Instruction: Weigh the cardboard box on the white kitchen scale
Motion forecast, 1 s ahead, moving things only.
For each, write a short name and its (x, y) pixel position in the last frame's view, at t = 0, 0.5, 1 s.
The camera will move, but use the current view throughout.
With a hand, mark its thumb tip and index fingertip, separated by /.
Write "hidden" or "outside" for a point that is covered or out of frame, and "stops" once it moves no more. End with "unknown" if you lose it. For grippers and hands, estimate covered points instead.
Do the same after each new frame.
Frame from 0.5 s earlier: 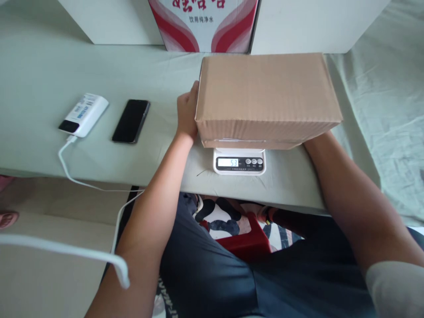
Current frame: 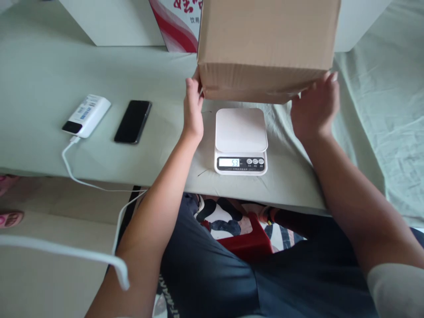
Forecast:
brown cardboard box: (266, 46) (247, 71) (247, 71)
left hand: (189, 68)/(209, 68) (186, 75)/(206, 74) (141, 81)/(176, 68)
right hand: (328, 73)/(305, 71) (308, 82)/(292, 76) (351, 82)/(337, 80)

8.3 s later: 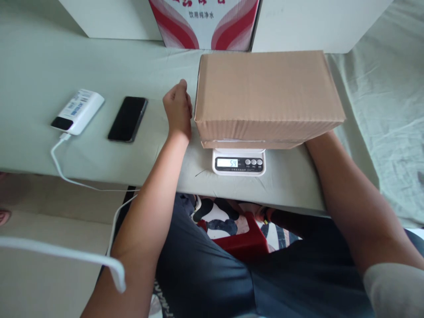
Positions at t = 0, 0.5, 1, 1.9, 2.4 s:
brown cardboard box: (266, 98) (267, 97) (269, 46) (247, 71) (247, 71)
left hand: (182, 80)/(180, 102) (188, 80)/(185, 104) (171, 55)/(201, 54) (160, 70)/(174, 70) (163, 69)/(188, 63)

